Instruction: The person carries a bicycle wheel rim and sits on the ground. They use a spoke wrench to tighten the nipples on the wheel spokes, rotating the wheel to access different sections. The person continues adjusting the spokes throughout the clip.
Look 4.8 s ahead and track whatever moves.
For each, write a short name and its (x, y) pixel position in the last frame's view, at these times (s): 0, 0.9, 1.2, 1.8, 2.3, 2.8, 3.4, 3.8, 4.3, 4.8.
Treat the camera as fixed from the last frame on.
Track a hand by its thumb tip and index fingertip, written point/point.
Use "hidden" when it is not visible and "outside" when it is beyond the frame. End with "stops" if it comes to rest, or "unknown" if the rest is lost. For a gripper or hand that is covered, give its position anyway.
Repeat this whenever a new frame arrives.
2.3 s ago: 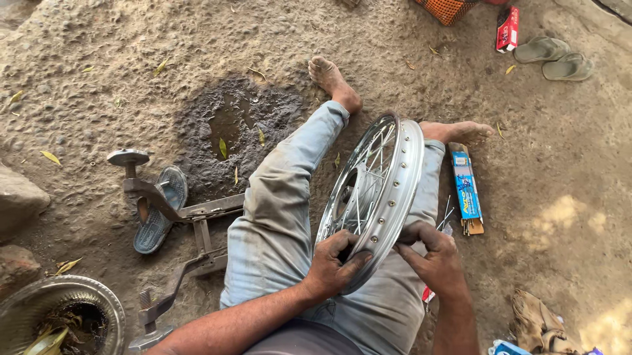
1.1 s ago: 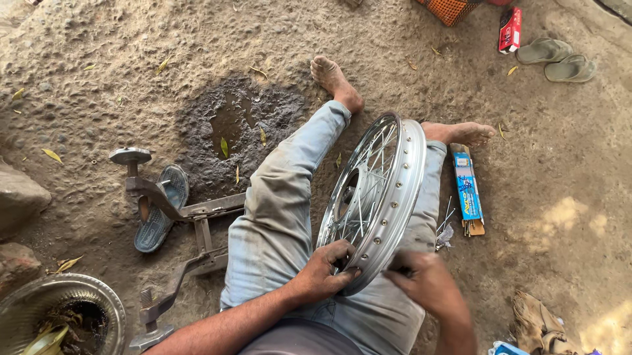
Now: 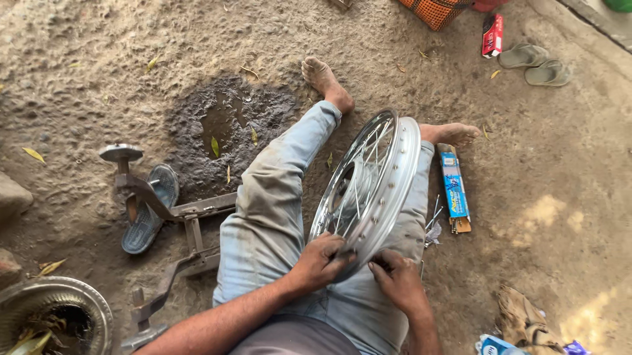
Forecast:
left hand: (353, 256)/(348, 250) (369, 238)/(362, 229) (366, 239)/(351, 241) (364, 243)/(354, 242) (365, 243)/(354, 242) (366, 241)/(358, 216) (369, 241)/(367, 224) (366, 247)/(364, 229) (366, 246)/(367, 229) (364, 251)/(358, 232)
right hand: (372, 264)/(374, 258) (375, 243)/(379, 247) (395, 206)/(389, 205) (386, 240)/(387, 247) (370, 263)/(367, 263) (378, 248)/(371, 248) (401, 214)/(393, 219) (406, 254)/(396, 271) (388, 211)/(390, 200) (372, 269)/(367, 261)

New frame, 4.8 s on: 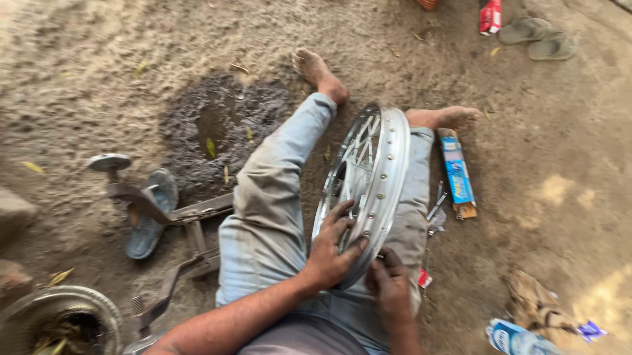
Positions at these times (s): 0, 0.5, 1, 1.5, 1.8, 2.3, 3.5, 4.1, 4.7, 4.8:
small metal spoke wrench: (381, 256) (392, 247) (396, 239) (400, 232) (379, 262) (394, 242) (399, 237) (387, 248) (379, 252) (386, 252)
left hand: (363, 244)/(357, 224) (359, 247)/(357, 218) (360, 246)/(358, 237) (362, 247)/(358, 237) (362, 251)/(351, 231) (358, 250)/(360, 217) (361, 249)/(362, 238) (360, 248)/(360, 241) (363, 236)/(351, 241) (368, 230)/(358, 235)
right hand: (373, 260)/(369, 253) (380, 243)/(379, 234) (387, 248)/(388, 239) (399, 238)/(399, 226) (363, 260)/(358, 250) (383, 240)/(386, 235) (395, 244)/(396, 234) (376, 253)/(372, 244) (376, 252)/(376, 251) (376, 250)/(377, 248)

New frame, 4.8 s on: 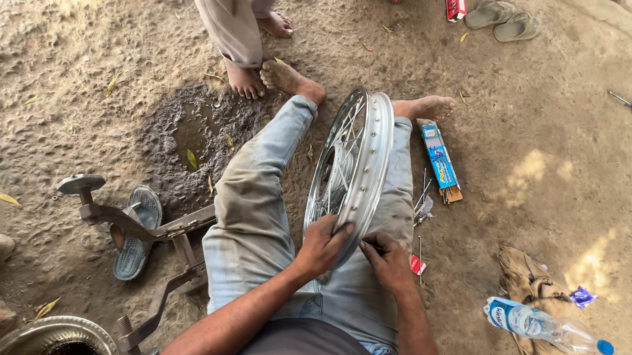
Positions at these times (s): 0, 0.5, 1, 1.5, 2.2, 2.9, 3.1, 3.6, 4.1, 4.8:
silver spoked wheel rim: (349, 179) (348, 187) (349, 188) (348, 189) (347, 188) (347, 189) (348, 189) (351, 215) (346, 226) (347, 223)
small metal spoke wrench: (373, 245) (372, 234) hidden hidden hidden hidden hidden (354, 269) (351, 276) (363, 257)
left hand: (351, 224)/(342, 230) (351, 226)/(350, 221) (348, 230)/(349, 219) (348, 232)/(341, 224) (348, 233)/(342, 226) (344, 234)/(341, 230) (349, 230)/(345, 226) (352, 231)/(353, 230) (340, 231)/(349, 233) (355, 226)/(356, 226)
right hand: (363, 243)/(365, 241) (360, 228)/(360, 230) (360, 190)/(356, 188) (355, 195)/(352, 189) (366, 202)/(361, 202) (350, 254)/(339, 256) (352, 258)/(344, 259) (339, 269)/(341, 262) (338, 280)/(350, 276) (361, 266)/(356, 255)

